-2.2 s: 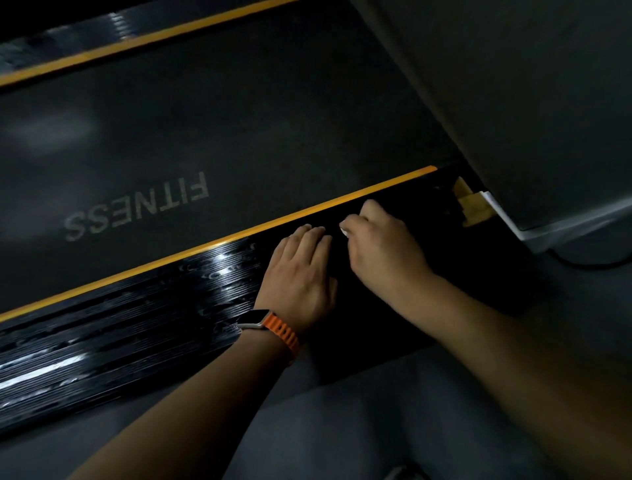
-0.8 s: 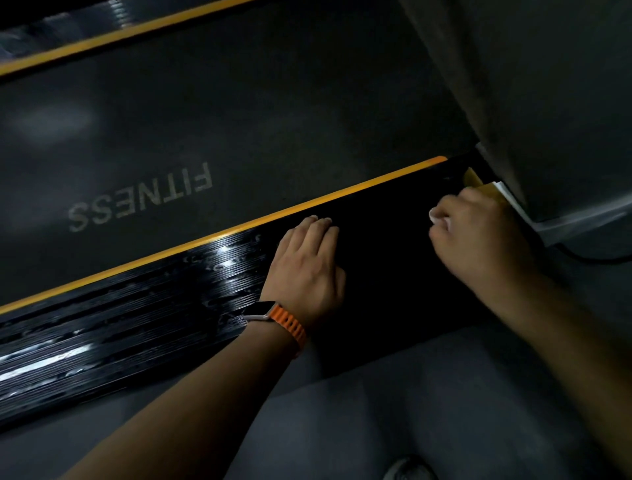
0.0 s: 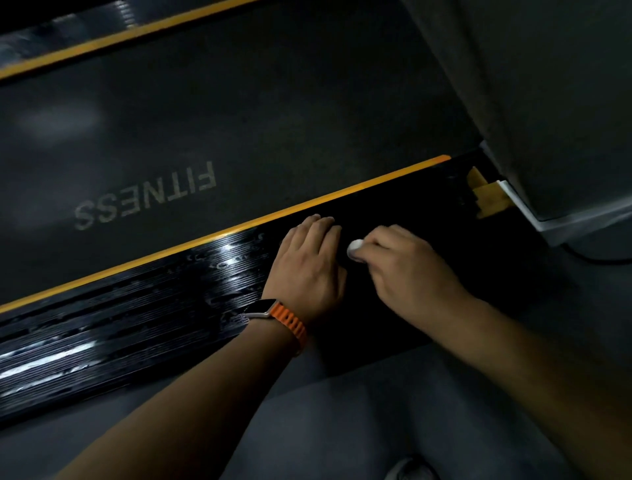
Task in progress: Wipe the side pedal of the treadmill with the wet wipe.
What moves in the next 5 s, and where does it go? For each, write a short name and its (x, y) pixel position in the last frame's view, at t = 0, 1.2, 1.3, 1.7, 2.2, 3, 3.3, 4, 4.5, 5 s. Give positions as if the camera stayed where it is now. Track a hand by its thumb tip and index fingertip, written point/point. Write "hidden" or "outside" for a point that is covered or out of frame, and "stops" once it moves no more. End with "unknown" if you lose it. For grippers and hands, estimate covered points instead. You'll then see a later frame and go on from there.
white wet wipe: (355, 250) (323, 283) (362, 271) (304, 285) (293, 280) (384, 225) (286, 253) (364, 209) (332, 213) (276, 226)
left hand: (335, 260)/(331, 229) (281, 275)/(274, 244) (280, 276)/(273, 244) (278, 277)/(273, 244) (279, 276)/(274, 245) (280, 275)/(276, 243) (278, 279)/(275, 243) (281, 276)/(273, 244) (280, 276)/(272, 245) (248, 289)/(243, 258)
right hand: (373, 260)/(354, 253) (335, 296)/(336, 298) (368, 277)/(370, 277) (321, 281)/(321, 282) (299, 285)/(298, 284) (393, 235)/(385, 230) (300, 254)/(297, 256) (362, 214)/(356, 211) (339, 210)/(335, 210) (279, 226)/(278, 227)

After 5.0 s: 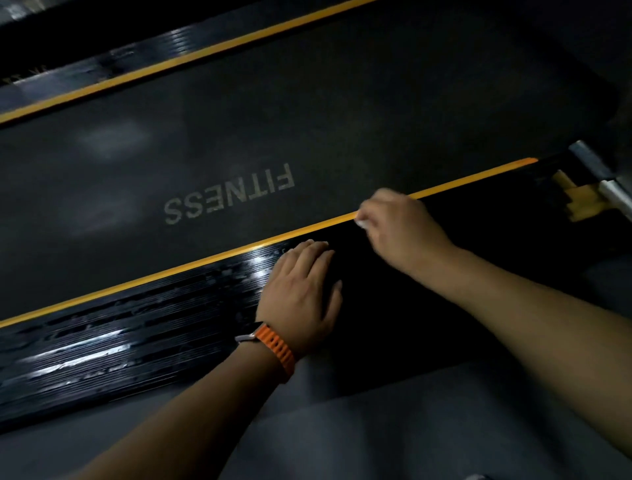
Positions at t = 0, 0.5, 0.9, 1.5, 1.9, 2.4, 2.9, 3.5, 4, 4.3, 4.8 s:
white wet wipe: (362, 223) (330, 235) (310, 253) (322, 246) (300, 266) (307, 262) (296, 281) (291, 297) (310, 298) (405, 288) (366, 300)
left hand: (338, 282)/(328, 253) (287, 297)/(279, 265) stops
right hand: (366, 223)/(363, 224) (349, 237)/(343, 237) (316, 257)/(312, 257) (332, 249)/(328, 249) (309, 271)/(307, 271) (311, 269)/(306, 268) (307, 285)/(305, 285) (307, 299)/(303, 298) (313, 310)/(309, 310) (403, 293)/(395, 290) (365, 304)/(358, 299)

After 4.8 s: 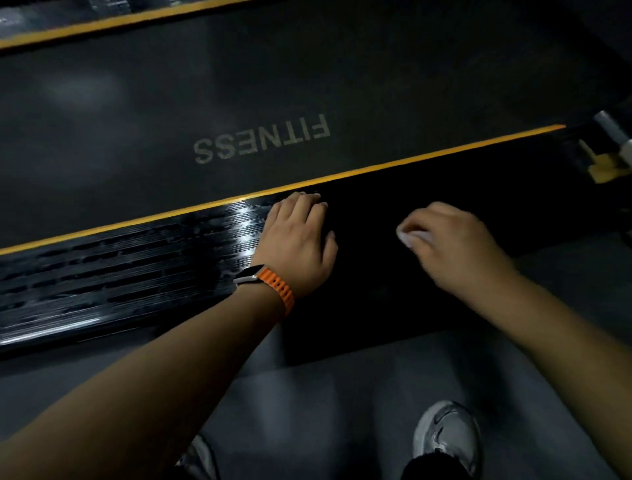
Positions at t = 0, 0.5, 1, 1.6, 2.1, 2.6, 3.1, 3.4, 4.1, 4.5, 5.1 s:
white wet wipe: (410, 237) (325, 252) (302, 257) (358, 228) (324, 234) (359, 217) (329, 217) (262, 224) (265, 217) (240, 218) (254, 207)
left hand: (331, 233)/(320, 209) (269, 245)/(264, 219) (237, 252)/(228, 226) stops
right hand: (409, 240)/(402, 236) (332, 250)/(327, 252) (310, 262)/(303, 262) (364, 233)/(358, 227) (328, 241)/(321, 236) (364, 221)/(359, 216) (338, 221)/(333, 214) (269, 227)/(264, 227) (284, 218)/(279, 217) (255, 221)/(250, 221) (279, 211)/(273, 211)

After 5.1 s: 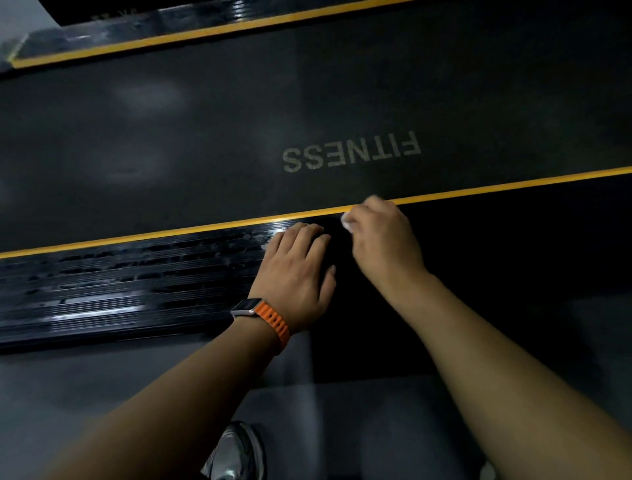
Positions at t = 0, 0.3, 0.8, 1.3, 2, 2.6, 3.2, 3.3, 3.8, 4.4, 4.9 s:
white wet wipe: (348, 222) (412, 212) (403, 207) (352, 213) (269, 228) (290, 237) (364, 238) (304, 246) (301, 252) (312, 255) (373, 271)
left hand: (331, 268)/(323, 241) (332, 267)/(323, 240) (331, 267)/(322, 240) (298, 268)/(293, 242) (258, 272)/(257, 244) stops
right hand: (372, 228)/(366, 227) (419, 215)/(414, 215) (396, 208)/(389, 204) (357, 213)/(353, 214) (285, 231)/(282, 232) (305, 239)/(300, 238) (358, 245)/(352, 240) (311, 251)/(305, 248) (316, 257)/(311, 252) (320, 262)/(315, 258) (378, 278)/(371, 270)

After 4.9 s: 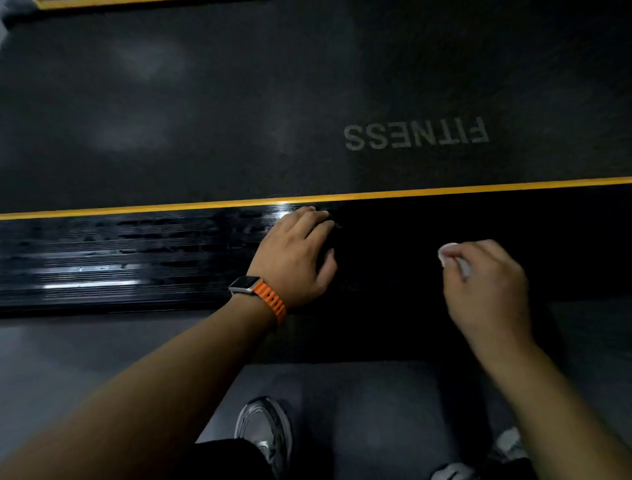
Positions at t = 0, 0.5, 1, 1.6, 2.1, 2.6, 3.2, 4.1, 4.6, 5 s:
white wet wipe: (450, 257) (399, 253) (402, 263) (339, 274) (305, 272) (270, 276) (293, 257) (273, 246) (282, 243) (292, 225)
left hand: (330, 248)/(325, 222) (330, 248)/(325, 221) (329, 248)/(324, 222) (329, 249)/(326, 224) (265, 245)/(261, 224) stops
right hand: (456, 265)/(447, 256) (391, 262)/(384, 256) (409, 277)/(402, 269) (342, 285)/(338, 281) (310, 286)/(304, 280) (276, 290)/(271, 284) (298, 263)/(295, 261) (285, 250)/(281, 249) (290, 247)/(284, 245) (298, 228)/(293, 228)

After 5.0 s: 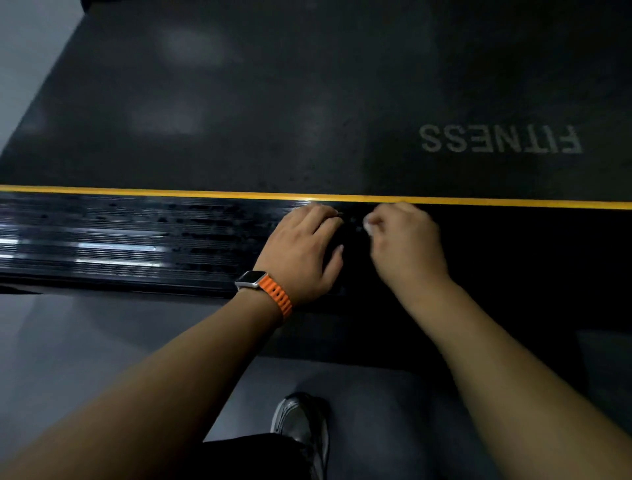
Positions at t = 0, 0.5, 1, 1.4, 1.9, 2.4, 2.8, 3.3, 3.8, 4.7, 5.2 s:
white wet wipe: (369, 225) (353, 223) (350, 212) (389, 207) (374, 205) (337, 205) (360, 206) (388, 224) (357, 225) (378, 242) (378, 249)
left hand: (338, 246)/(335, 224) (339, 246)/(336, 224) (338, 246)/(335, 224) (339, 247)/(335, 225) (329, 244)/(327, 228) (274, 241)/(279, 222) stops
right hand: (376, 228)/(370, 227) (364, 225)/(358, 225) (360, 213)/(356, 214) (393, 203)/(388, 202) (367, 199)/(362, 199) (342, 203)/(337, 202) (363, 206)/(360, 207) (381, 226)/(374, 226) (363, 225)/(356, 225) (379, 247)/(371, 244) (385, 256)/(380, 250)

